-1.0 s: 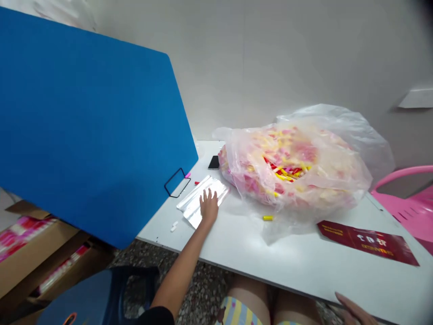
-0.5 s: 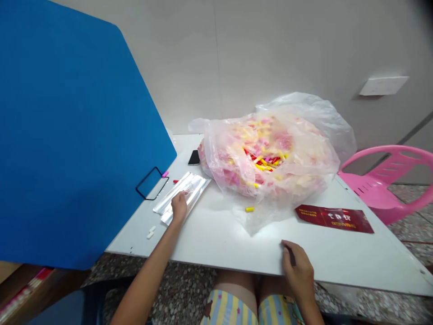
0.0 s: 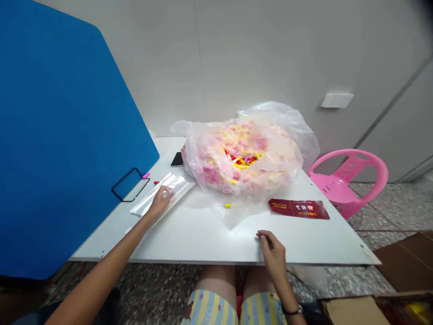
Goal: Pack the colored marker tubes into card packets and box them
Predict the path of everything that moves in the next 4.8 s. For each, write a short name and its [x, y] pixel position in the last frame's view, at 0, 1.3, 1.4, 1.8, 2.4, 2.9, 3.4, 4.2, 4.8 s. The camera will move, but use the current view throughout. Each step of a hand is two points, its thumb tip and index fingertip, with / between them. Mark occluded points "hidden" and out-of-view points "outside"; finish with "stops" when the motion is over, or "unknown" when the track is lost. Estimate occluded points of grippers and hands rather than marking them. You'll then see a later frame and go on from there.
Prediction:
clear plastic sleeve: hidden [200, 241] [204, 241] [208, 241] [222, 239] [239, 253] [257, 260] [261, 242] [243, 241]
maroon printed card: [299, 209] [297, 205] [295, 212] [280, 237] [360, 243] [358, 243] [312, 248] [280, 213] [251, 239]
right hand: [262, 236]/[256, 233] [273, 212]/[280, 203] [268, 224]/[279, 210] [272, 259]/[273, 236] [366, 245]/[374, 237] [349, 246]/[366, 235] [307, 250]/[314, 247] [340, 240]/[322, 220] [279, 237]/[280, 238]

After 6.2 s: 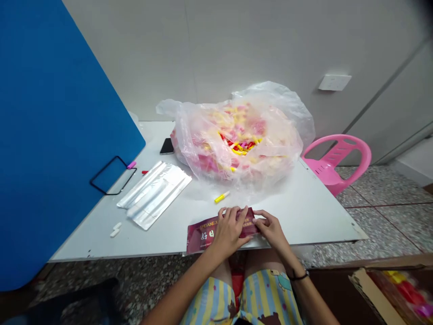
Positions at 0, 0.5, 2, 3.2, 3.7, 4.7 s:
clear plastic sleeve: [220, 235] [213, 236] [214, 251] [241, 253] [229, 256] [226, 253]
maroon printed card: [222, 231] [216, 234] [216, 249] [242, 251] [231, 254] [227, 251]
yellow-capped marker tube: [222, 197] [217, 197] [246, 219] [251, 210] [249, 219] [241, 220]
left hand: [251, 237]/[248, 207] [245, 234]/[239, 217] [236, 223]/[240, 210] [244, 204]/[248, 207] stops
right hand: [255, 217]/[252, 213] [220, 193]/[216, 196] [244, 224]/[243, 208] [250, 206]/[246, 206] [249, 212]/[250, 202] [238, 227]/[243, 202]

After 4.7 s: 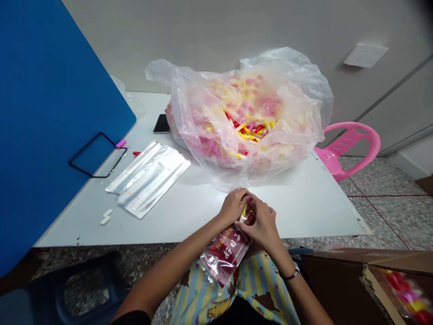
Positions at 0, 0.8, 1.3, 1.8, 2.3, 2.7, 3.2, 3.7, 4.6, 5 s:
clear plastic sleeve: [227, 246] [238, 238] [240, 225] [239, 222] [238, 221] [235, 222] [234, 225] [228, 219] stops
maroon printed card: [229, 244] [241, 235] [242, 223] [242, 221] [241, 220] [238, 221] [237, 223] [231, 218] stops
yellow-capped marker tube: [244, 212] [256, 216] [261, 216] [263, 215] [259, 213] [255, 217] [250, 216] [244, 214] stops
yellow-capped marker tube: hidden hidden hidden hidden hidden hidden hidden hidden [294, 154] [262, 207]
left hand: [247, 196]/[251, 199] [252, 234]/[256, 220] [248, 232]/[253, 230] [252, 233]/[259, 220] [254, 217]/[265, 206] [254, 215]/[264, 204] [260, 239]/[261, 206] [253, 231]/[249, 197] [256, 230]/[251, 195] [256, 228]/[253, 195]
right hand: [241, 219]/[248, 193] [265, 207]/[263, 201] [269, 211]/[269, 204] [267, 213]/[271, 203] [265, 213]/[271, 197] [261, 215]/[265, 196] [275, 194]/[276, 183] unknown

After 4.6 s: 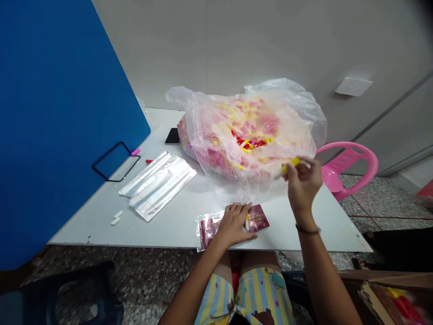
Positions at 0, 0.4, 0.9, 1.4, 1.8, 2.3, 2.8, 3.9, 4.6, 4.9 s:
clear plastic sleeve: [231, 226] [231, 226] [230, 226] [230, 227] [229, 231] [226, 229] [228, 228] [225, 229] [221, 224] [219, 224]
maroon printed card: [234, 225] [234, 224] [233, 224] [233, 227] [232, 229] [229, 228] [230, 226] [228, 227] [223, 223] [222, 223]
yellow-capped marker tube: [290, 167] [262, 216] [255, 219] [252, 218] [252, 223] [247, 223] [249, 222] hidden hidden [240, 226]
red-capped marker tube: hidden hidden hidden hidden hidden [272, 192] [256, 218] [254, 223] [251, 222] [243, 224]
left hand: [257, 240]/[252, 204] [257, 238]/[254, 205] [258, 238]/[255, 206] [256, 237]/[256, 213] [259, 236]/[255, 215] [256, 238]/[254, 204] [257, 238]/[255, 205] [257, 230]/[256, 207] [255, 232]/[256, 206] [248, 240]/[251, 204]
right hand: [283, 165]/[293, 158] [264, 209]/[262, 207] [258, 213]/[256, 208] [268, 171]/[263, 169] [246, 146]/[245, 145] [274, 185]/[278, 177] [260, 209]/[256, 213] [258, 218]/[259, 211] [253, 224]/[258, 202] [263, 176]/[257, 173]

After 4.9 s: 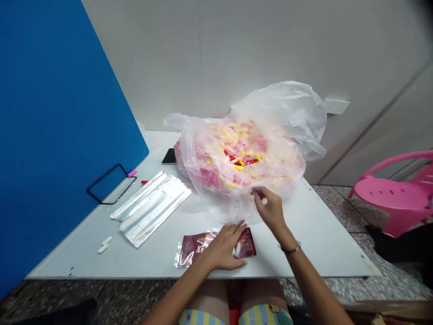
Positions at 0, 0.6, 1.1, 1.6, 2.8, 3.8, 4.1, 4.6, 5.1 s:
clear plastic sleeve: [214, 247] [214, 249] [215, 247] [215, 247] [214, 248] [225, 262] [224, 269] [220, 249] [219, 247]
maroon printed card: [217, 246] [218, 247] [219, 246] [219, 245] [217, 246] [227, 261] [226, 268] [223, 247] [222, 246]
yellow-capped marker tube: hidden [229, 242] hidden hidden hidden [234, 250] [236, 254] [233, 253] [235, 249]
yellow-capped marker tube: [235, 249] [233, 240] [234, 241] [235, 241] [236, 239] [240, 245] [241, 250] [238, 249] [241, 246]
red-capped marker tube: [239, 246] [238, 238] [239, 238] [240, 238] [240, 237] [245, 241] stops
yellow-capped marker tube: hidden [251, 156] [252, 217] [260, 219] [245, 234] [248, 234] [248, 238] stops
left hand: [244, 265]/[247, 224] [243, 260]/[242, 227] [244, 259]/[243, 227] [244, 259]/[243, 226] [245, 256]/[244, 226] [244, 222]/[244, 227] [245, 222]/[244, 228] stops
right hand: [255, 194]/[249, 191] [249, 160]/[248, 158] [250, 217]/[255, 207] [257, 223]/[262, 212] [246, 234]/[247, 233] [253, 236]/[248, 235] [253, 236]/[248, 234] [254, 238]/[248, 235] [250, 243]/[252, 233]

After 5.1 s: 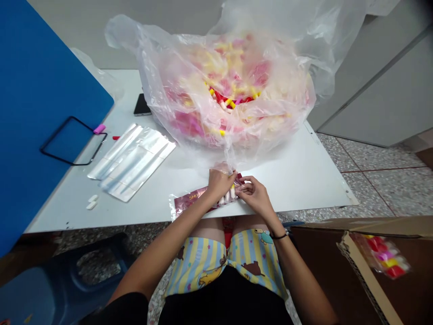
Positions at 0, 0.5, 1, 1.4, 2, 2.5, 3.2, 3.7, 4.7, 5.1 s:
clear plastic sleeve: [206, 197] [207, 196] [210, 195] [207, 198] [209, 196] [207, 197] [203, 207] stops
maroon printed card: [208, 196] [210, 194] [212, 194] [209, 197] [211, 196] [209, 196] [206, 205] [206, 207] [208, 202] [208, 203]
yellow-capped marker tube: [222, 197] [214, 194] [213, 194] [214, 194] [215, 195] [214, 196] [214, 197] [210, 199] hidden hidden
yellow-capped marker tube: [227, 194] [219, 192] [218, 193] [219, 193] [220, 194] [219, 193] [218, 194] [215, 196] hidden hidden
red-capped marker tube: [233, 190] [225, 189] [224, 190] [225, 191] [225, 191] [224, 191] [223, 190] [220, 191] hidden hidden
yellow-capped marker tube: [237, 188] [230, 187] [230, 188] [230, 187] [230, 189] [229, 187] [228, 187] [224, 187] [228, 192] [230, 193]
red-capped marker tube: hidden hidden hidden hidden hidden hidden hidden hidden [251, 176] [237, 188]
left hand: [235, 171]/[235, 173] [227, 207]/[226, 180] [211, 208]/[209, 205] [206, 214]/[213, 211] [219, 192]/[218, 185] [216, 188]/[217, 185] [221, 199]/[217, 184] [217, 200]/[214, 185] [233, 206]/[230, 175] [236, 205]/[234, 175]
right hand: [236, 191]/[239, 182] [235, 190]/[239, 170] [234, 188]/[237, 175] [231, 194]/[236, 169] [235, 189]/[238, 174] [234, 190]/[235, 172] [232, 188]/[231, 174] [242, 111]/[235, 108] [245, 176]/[254, 166] [238, 184]/[236, 176]

